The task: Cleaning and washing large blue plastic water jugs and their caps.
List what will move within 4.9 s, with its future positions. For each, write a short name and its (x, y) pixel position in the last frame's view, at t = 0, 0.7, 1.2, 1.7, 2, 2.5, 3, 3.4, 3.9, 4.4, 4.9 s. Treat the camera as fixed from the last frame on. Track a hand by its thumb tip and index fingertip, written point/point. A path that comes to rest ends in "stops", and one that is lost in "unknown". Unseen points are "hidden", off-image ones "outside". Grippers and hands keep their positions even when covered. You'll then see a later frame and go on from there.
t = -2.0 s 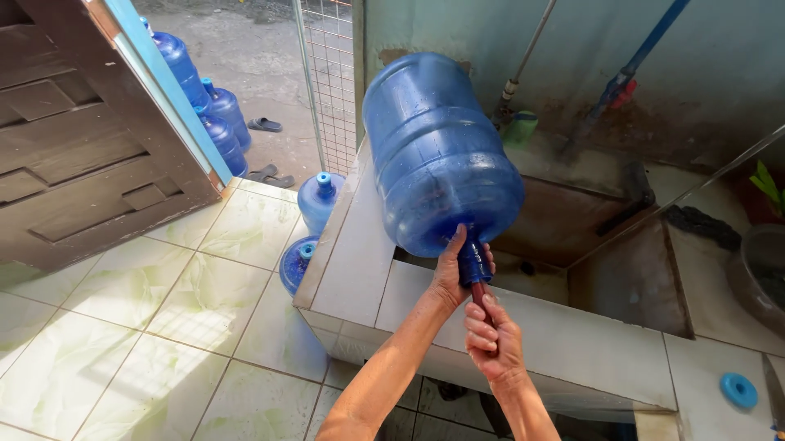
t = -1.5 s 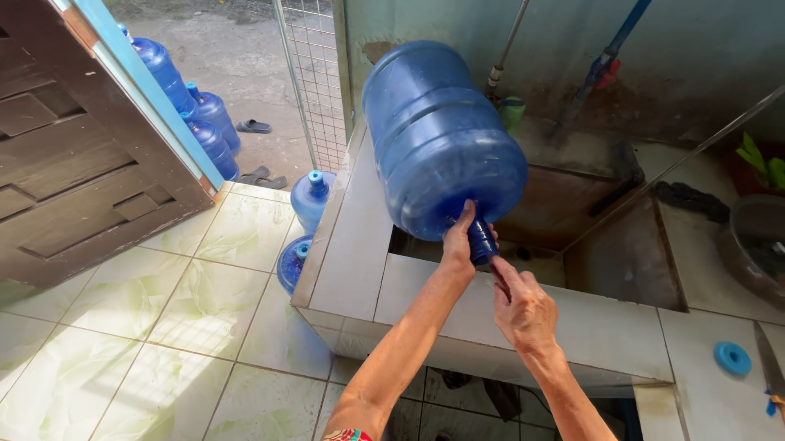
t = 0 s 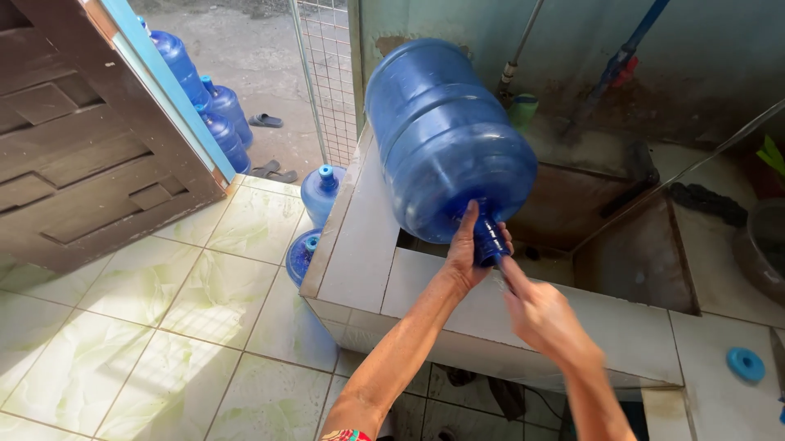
large blue plastic water jug: (448, 143) (429, 138) (434, 129) (440, 123) (437, 127) (418, 131) (444, 134) (442, 127) (425, 131) (427, 135) (436, 136)
long metal bottle brush with red handle: (502, 266) (485, 257) (532, 291) (482, 240) (555, 301) (481, 253) (504, 267) (504, 266) (462, 243) (498, 278) (525, 299)
left hand: (471, 200)/(492, 212) (465, 209)/(468, 215) (462, 194)/(469, 206) (475, 201)/(465, 210) (489, 200)/(481, 208) (464, 202)/(464, 209) (478, 212)/(479, 214) (466, 198)/(455, 208) (431, 188)/(461, 206) (462, 205)/(462, 209) (459, 198)/(470, 207)
right hand: (512, 299)/(508, 259) (506, 316)/(501, 276) (605, 407)/(589, 340) (493, 291)/(490, 258) (655, 420)/(640, 373) (493, 283)/(500, 276) (522, 311)/(529, 302) (515, 312)/(522, 285) (466, 271)/(465, 252) (532, 356)/(521, 314) (571, 396)/(558, 340)

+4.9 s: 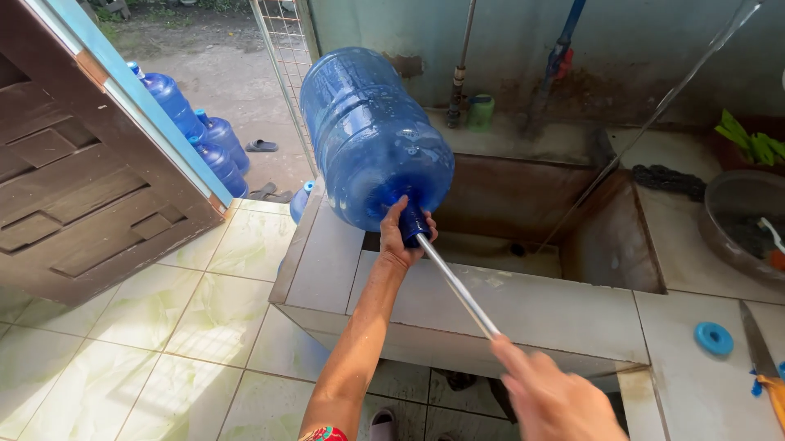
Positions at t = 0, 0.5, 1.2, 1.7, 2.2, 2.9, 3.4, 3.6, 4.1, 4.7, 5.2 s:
large blue plastic water jug: (377, 141) (365, 140) (374, 145) (369, 147) (389, 143) (374, 147) (374, 146) (392, 145) (406, 138) (411, 140) (401, 141)
long metal bottle brush with red handle: (456, 284) (413, 246) (416, 253) (461, 278) (433, 271) (412, 265) (425, 257) (430, 253) (440, 259) (450, 260) (428, 265)
left hand: (404, 197)/(418, 205) (410, 216)/(399, 219) (411, 216)/(413, 220) (408, 209)/(418, 215) (412, 206)/(414, 214) (381, 208)/(407, 222) (383, 205)/(416, 216) (410, 209)/(424, 220) (434, 201)/(438, 211) (443, 215)/(447, 219) (422, 212)/(431, 217)
right hand: (502, 374)/(487, 321) (422, 286)/(419, 267) (420, 278)/(419, 260) (496, 344)/(490, 313) (446, 331)/(444, 296) (418, 292)/(422, 270) (444, 301)/(437, 274) (426, 273)/(431, 246) (433, 265)/(438, 249) (442, 272)/(448, 259) (423, 272)/(428, 257)

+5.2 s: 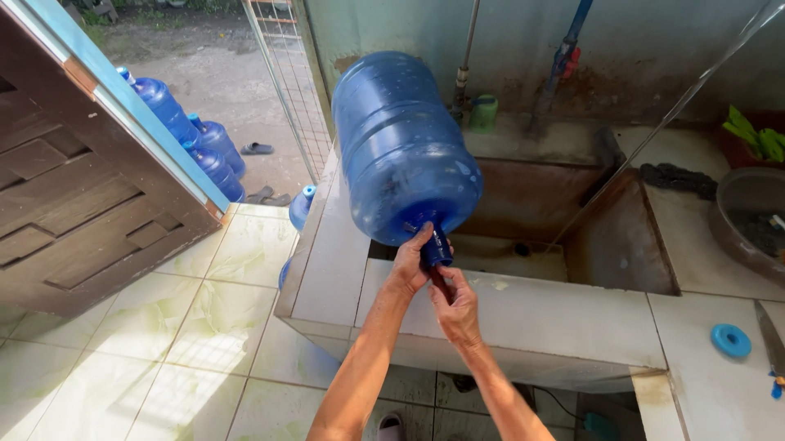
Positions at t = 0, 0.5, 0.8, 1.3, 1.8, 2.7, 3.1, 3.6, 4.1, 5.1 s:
large blue plastic water jug: (406, 149) (420, 148) (425, 151) (402, 151) (410, 152) (413, 146) (415, 149) (411, 150) (421, 156) (385, 165)
long metal bottle brush with red handle: (438, 278) (461, 281) (464, 282) (445, 273) (472, 272) (475, 269) (469, 273) (459, 278) (461, 286) (444, 287)
left hand: (429, 223)/(439, 226) (456, 220)/(454, 222) (459, 229)/(448, 230) (427, 215)/(442, 220) (438, 214)/(448, 221) (443, 206)/(454, 211) (447, 217)/(453, 220) (438, 217)/(448, 222) (450, 223)/(456, 226) (427, 234)/(427, 237)
right hand: (433, 286)/(438, 270) (459, 288)/(465, 268) (461, 296)/(462, 275) (445, 280)/(448, 266) (471, 287)/(468, 261) (461, 282)/(470, 257) (463, 288)/(467, 264) (452, 289)/(457, 266) (466, 297)/(468, 273) (450, 295)/(443, 280)

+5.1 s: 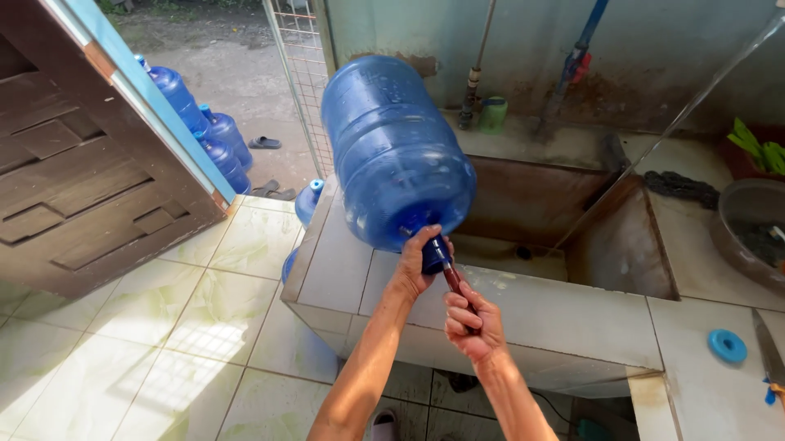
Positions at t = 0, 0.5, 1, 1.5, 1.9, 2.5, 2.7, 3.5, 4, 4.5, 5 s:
large blue plastic water jug: (397, 154) (390, 156) (377, 155) (375, 152) (368, 153) (356, 163) (351, 160) (379, 142) (392, 137) (362, 122) (367, 131)
long metal bottle brush with red handle: (450, 274) (442, 286) (421, 280) (429, 274) (475, 304) (424, 288) (467, 314) (428, 287) (421, 245) (433, 279) (399, 252)
left hand: (436, 223)/(435, 227) (440, 233)/(433, 234) (417, 221)/(417, 226) (418, 217)/(420, 226) (407, 206)/(413, 218) (373, 221)/(402, 229) (368, 224)/(403, 229) (387, 198)/(420, 210) (424, 210)/(421, 211) (391, 194)/(401, 202) (407, 215)/(383, 219)
right hand: (456, 282)/(449, 268) (439, 295)/(440, 277) (434, 290)/(426, 278) (446, 313)/(442, 274) (576, 415)/(553, 360) (454, 351)/(443, 301) (556, 428)/(532, 373) (453, 358)/(456, 317) (418, 270)/(418, 255) (487, 386)/(482, 341) (406, 287)/(404, 268)

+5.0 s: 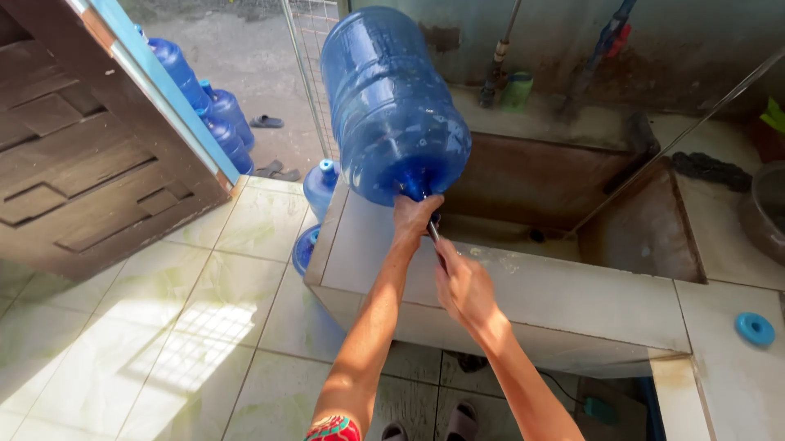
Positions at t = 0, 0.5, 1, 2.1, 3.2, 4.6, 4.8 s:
large blue plastic water jug: (395, 108) (393, 107) (392, 108) (393, 109) (428, 108) (424, 110) (427, 104)
long metal bottle brush with red handle: (434, 234) (435, 226) (465, 260) (424, 227) (465, 260) (463, 243) (452, 218)
left hand: (435, 197)/(409, 200) (427, 192)/(429, 194) (437, 191)/(434, 195) (422, 192)/(421, 194) (457, 195)/(439, 196) (443, 195)/(453, 198) (447, 187)/(448, 193)
right hand: (441, 270)/(439, 251) (440, 264)/(440, 242) (494, 345)/(488, 307) (424, 255)/(426, 226) (497, 334)/(489, 306) (475, 292)/(473, 271) (452, 243)/(455, 223)

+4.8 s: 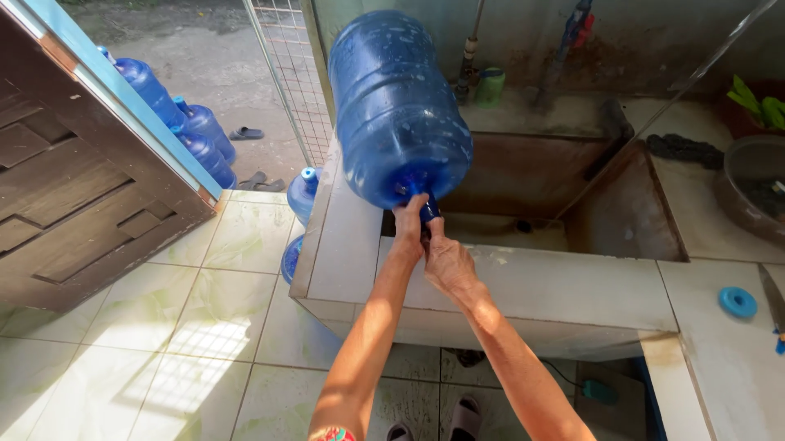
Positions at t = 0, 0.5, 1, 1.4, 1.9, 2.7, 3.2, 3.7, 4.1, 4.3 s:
large blue plastic water jug: (399, 111) (409, 119) (419, 121) (398, 111) (396, 118) (405, 122) (379, 125) stops
long metal bottle brush with red handle: (433, 224) (490, 286) (465, 255) (509, 270) (481, 260) (467, 259) (456, 263) (445, 275) (452, 263) (432, 265)
left hand: (426, 193)/(428, 199) (439, 192)/(439, 204) (448, 207)/(449, 211) (451, 181)/(440, 190) (451, 182)/(440, 190) (450, 204)/(444, 210) (426, 196)/(429, 206) (418, 194)/(429, 202) (416, 191)/(432, 203) (399, 194)/(422, 202)
right hand: (435, 249)/(436, 230) (543, 376)/(541, 340) (470, 285)/(477, 278) (563, 330)/(571, 334) (497, 284)/(502, 266) (483, 280)/(487, 291) (470, 285)/(473, 298) (463, 289)/(456, 310) (464, 280)/(464, 297) (446, 279)/(439, 298)

